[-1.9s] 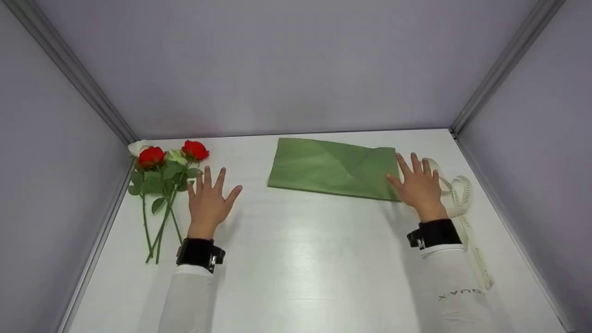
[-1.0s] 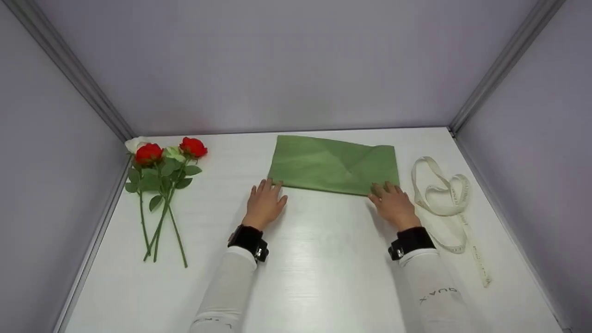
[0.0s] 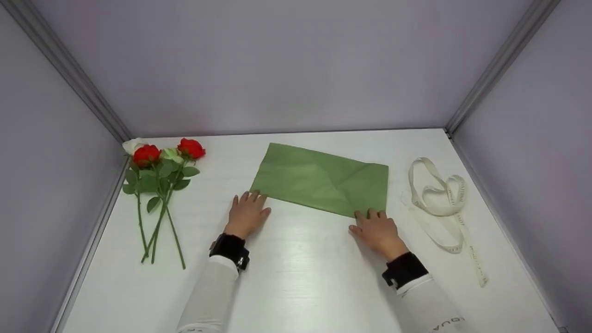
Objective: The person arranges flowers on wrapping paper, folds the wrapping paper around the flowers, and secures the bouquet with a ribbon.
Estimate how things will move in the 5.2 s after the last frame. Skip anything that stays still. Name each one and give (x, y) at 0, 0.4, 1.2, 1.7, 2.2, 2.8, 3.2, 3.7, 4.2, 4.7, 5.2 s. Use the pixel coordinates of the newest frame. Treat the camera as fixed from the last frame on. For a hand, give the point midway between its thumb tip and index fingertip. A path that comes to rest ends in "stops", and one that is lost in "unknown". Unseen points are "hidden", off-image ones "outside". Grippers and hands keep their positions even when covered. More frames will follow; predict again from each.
green and yellow wrapping paper: (322, 180) (313, 189) (308, 195) (309, 197) (309, 197) (308, 197) (308, 197) (307, 197) (308, 196) (308, 190) (303, 189)
left hand: (269, 201) (257, 211) (272, 213) (272, 214) (272, 214) (272, 214) (272, 214) (272, 213) (273, 205) (273, 197) (299, 174)
right hand: (354, 218) (345, 229) (335, 220) (344, 200) (361, 193) (361, 192) (361, 192) (363, 186) (361, 189) (358, 176) (344, 184)

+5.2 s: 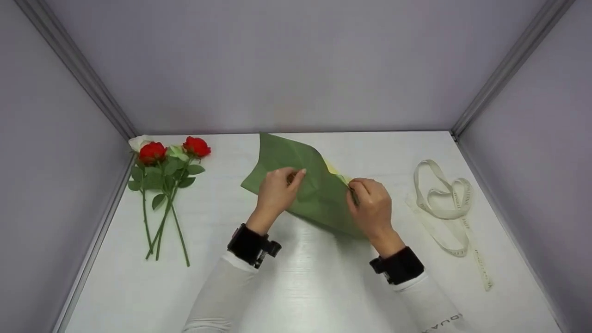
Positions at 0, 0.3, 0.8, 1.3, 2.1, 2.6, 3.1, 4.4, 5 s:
green and yellow wrapping paper: (309, 189) (313, 193) (313, 197) (313, 196) (310, 194) (305, 197) (305, 197) (306, 208) (305, 209)
left hand: (305, 174) (318, 171) (319, 178) (313, 184) (262, 211) (248, 230) (250, 222) (268, 215) (268, 219)
right hand: (350, 185) (343, 191) (340, 194) (349, 209) (361, 213) (362, 214) (358, 214) (352, 219) (353, 218)

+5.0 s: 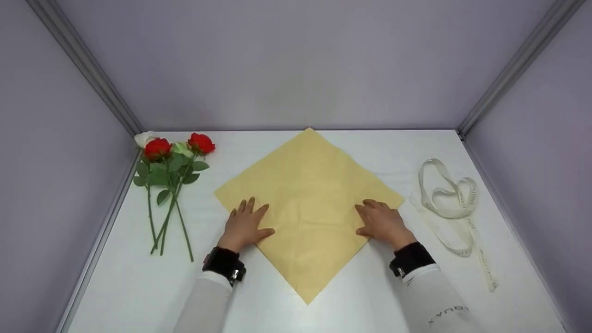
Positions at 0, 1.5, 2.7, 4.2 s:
red rose: (174, 193) (174, 193) (174, 193) (303, 170)
left hand: (272, 216) (240, 205) (185, 223) (302, 196)
right hand: (357, 217) (376, 211) unknown

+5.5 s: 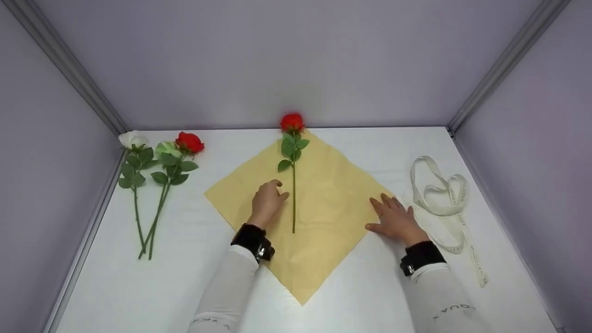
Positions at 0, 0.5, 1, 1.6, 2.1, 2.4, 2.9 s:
red rose: (167, 190) (167, 190) (167, 190) (173, 190) (173, 188) (168, 169) (196, 153)
left hand: (286, 188) (215, 189) (159, 216) (164, 225) (167, 227) (169, 213) (211, 195)

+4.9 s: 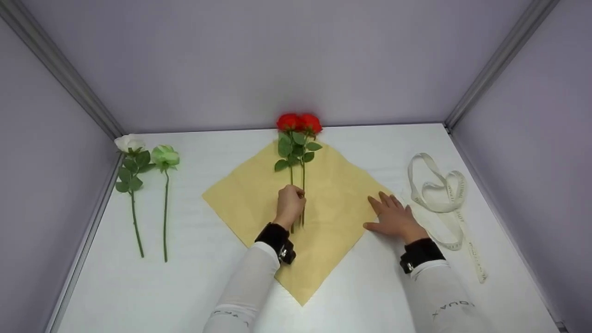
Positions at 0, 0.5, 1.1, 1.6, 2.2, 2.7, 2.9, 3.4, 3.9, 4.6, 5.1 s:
pale green rose: (166, 201) (166, 201) (166, 201) (166, 201) (167, 202) (171, 201) (171, 202) (176, 194) (228, 166) (293, 157) (300, 165)
left hand: (305, 194) (305, 196) (263, 190) (185, 205) (175, 231) (173, 230) (173, 230) (178, 226) (232, 198) (295, 186) (298, 188)

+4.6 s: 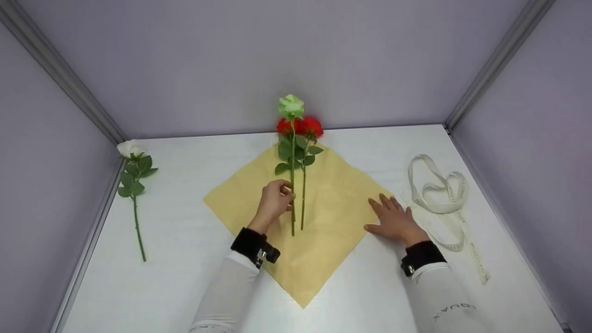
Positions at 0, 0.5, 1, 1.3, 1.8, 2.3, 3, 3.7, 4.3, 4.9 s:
pale green rose: (293, 160) (300, 168) stops
white rose: (134, 198) (134, 198) (134, 198) (134, 198) (134, 198) (134, 198) (135, 198) (137, 199) (147, 188) (188, 158)
left hand: (295, 189) (299, 191) (299, 196) (298, 201) (289, 195) (212, 192) (146, 229) (145, 233) (157, 224) (200, 197)

